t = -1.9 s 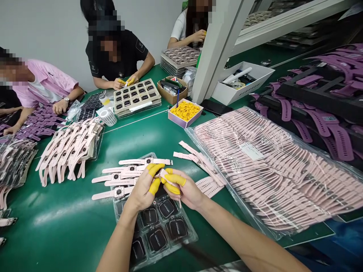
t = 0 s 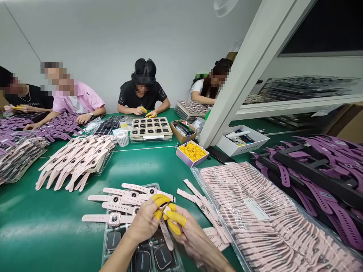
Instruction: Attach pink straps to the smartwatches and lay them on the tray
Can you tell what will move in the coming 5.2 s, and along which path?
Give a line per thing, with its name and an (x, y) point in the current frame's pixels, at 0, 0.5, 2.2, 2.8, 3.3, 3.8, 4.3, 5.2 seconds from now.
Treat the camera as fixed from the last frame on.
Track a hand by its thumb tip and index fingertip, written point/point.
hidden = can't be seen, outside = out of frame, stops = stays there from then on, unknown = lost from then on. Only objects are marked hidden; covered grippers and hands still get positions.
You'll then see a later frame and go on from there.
smartwatch body: (164, 206) (165, 212) (158, 225) stops
smartwatch body: hidden hidden (134, 229) (144, 198) (157, 214) (158, 213) (158, 213) (151, 208)
pink perforated strap: (166, 234) (167, 239) (142, 221) stops
pink buckle strap: (169, 212) (171, 214) (177, 229) stops
pink perforated strap: hidden hidden (197, 191) (161, 221) (162, 219) (163, 218) (166, 217) (173, 235)
left hand: (162, 209)/(171, 199) (165, 217)/(172, 207) (136, 230)/(137, 229) (147, 203)/(149, 194) (154, 218)/(166, 204) (155, 216)/(164, 204) (157, 219)/(166, 204) (152, 210)/(153, 206)
right hand: (166, 209)/(166, 215) (167, 211)/(169, 218) (200, 188)/(192, 188) (160, 224)/(161, 227) (161, 220)/(161, 227) (162, 217)/(162, 223) (164, 212)/(167, 222) (162, 213)/(159, 224)

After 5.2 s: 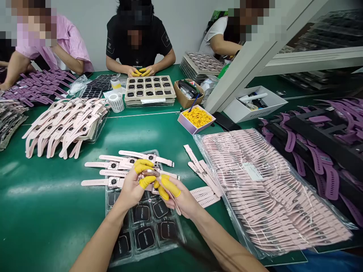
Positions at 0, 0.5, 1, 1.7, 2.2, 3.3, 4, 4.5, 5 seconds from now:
smartwatch body: (149, 173) (156, 176) (158, 178) (160, 181) (148, 181) (139, 193) stops
smartwatch body: (117, 220) (117, 220) (117, 220) (117, 220) (117, 220) (117, 220) (155, 161) (167, 168) (170, 172)
pink perforated strap: (170, 195) (164, 202) (161, 201) (160, 199) (132, 179) (119, 192) stops
pink buckle strap: hidden (161, 182) (163, 183) (164, 183) (165, 185) (157, 196) stops
pink perforated strap: hidden hidden hidden hidden hidden (185, 153) (177, 168) (173, 176) (176, 171)
left hand: (151, 175)/(151, 172) (157, 180)/(164, 171) (155, 182)/(165, 172) (159, 188)/(163, 174) (136, 183)/(144, 171) (113, 203)/(113, 197) (157, 167)/(156, 158) (163, 171)/(179, 162) (168, 173)/(177, 161)
right hand: (161, 178)/(157, 187) (160, 184)/(159, 190) (163, 183)/(163, 190) (161, 181)/(164, 188) (160, 188)/(159, 186) (185, 156)/(187, 149) (182, 169)/(173, 169) (174, 177)/(169, 181) (179, 170)/(177, 177)

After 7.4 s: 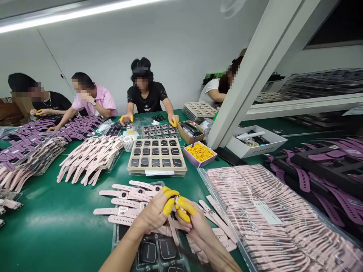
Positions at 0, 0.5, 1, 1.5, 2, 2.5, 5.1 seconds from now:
smartwatch body: (175, 200) (174, 202) (174, 204) (173, 207) hidden hidden (121, 231)
pink perforated strap: (173, 229) (172, 234) (174, 235) (170, 237) (172, 237) hidden (103, 228)
pink buckle strap: (179, 204) (180, 206) (181, 208) (178, 209) hidden hidden (134, 231)
left hand: (172, 201)/(179, 195) (178, 215)/(175, 202) (175, 206)/(180, 198) (174, 212)/(177, 202) (175, 212)/(175, 205) (173, 205)/(176, 197) (150, 246)/(151, 240)

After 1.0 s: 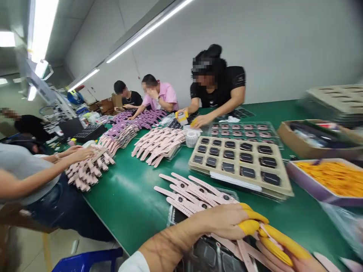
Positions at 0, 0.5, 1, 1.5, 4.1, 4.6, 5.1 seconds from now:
smartwatch body: (257, 222) (255, 224) hidden hidden (178, 211) stops
smartwatch body: hidden hidden hidden hidden hidden (238, 257) (217, 201)
pink perforated strap: (246, 255) (241, 254) (244, 255) hidden (163, 199) stops
pink buckle strap: (268, 234) (261, 232) hidden hidden (191, 218) hidden hidden
pink perforated strap: hidden hidden hidden hidden (329, 241) (282, 237) (243, 219)
pink buckle strap: hidden hidden hidden hidden hidden (290, 241) (271, 231)
left hand: (257, 225)/(266, 221) (253, 230)/(261, 222) (255, 231)/(255, 225) (252, 222)/(260, 216) (209, 243)/(209, 238) (237, 257)/(236, 257) (231, 209)/(223, 205)
right hand: (264, 225)/(268, 244) (262, 229)/(267, 242) (256, 222)/(262, 233) (262, 217)/(263, 228) (316, 237)/(319, 240) (301, 245)/(289, 227) (300, 230)/(269, 226)

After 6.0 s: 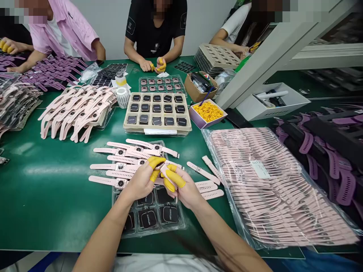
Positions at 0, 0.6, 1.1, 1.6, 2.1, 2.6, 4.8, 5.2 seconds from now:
smartwatch body: (161, 165) (159, 165) (125, 155) (159, 168) (163, 170) (165, 176) (166, 191) (166, 191)
smartwatch body: (164, 196) (164, 196) hidden hidden hidden hidden (152, 196) (151, 163)
pink perforated strap: (165, 170) (172, 183) (144, 168) (162, 191) (161, 192) (163, 195) (156, 188) (156, 188)
pink buckle strap: hidden hidden (161, 179) (164, 175) (166, 173) (169, 177) (185, 196) (185, 196)
pink strap pair: hidden hidden hidden hidden hidden hidden (206, 153) (169, 171)
left hand: (157, 171)/(166, 160) (160, 171)/(165, 160) (134, 152)/(130, 153) (158, 172)/(166, 161) (160, 174)/(169, 161) (164, 180)/(167, 169) (143, 198)/(150, 195) (157, 167)/(156, 160)
right hand: (166, 170)/(164, 176) (167, 168)/(166, 175) (161, 178)/(162, 186) (163, 174)/(163, 182) (167, 170)/(166, 178) (166, 172)/(166, 180) (202, 157)/(201, 154) (169, 175)/(170, 169)

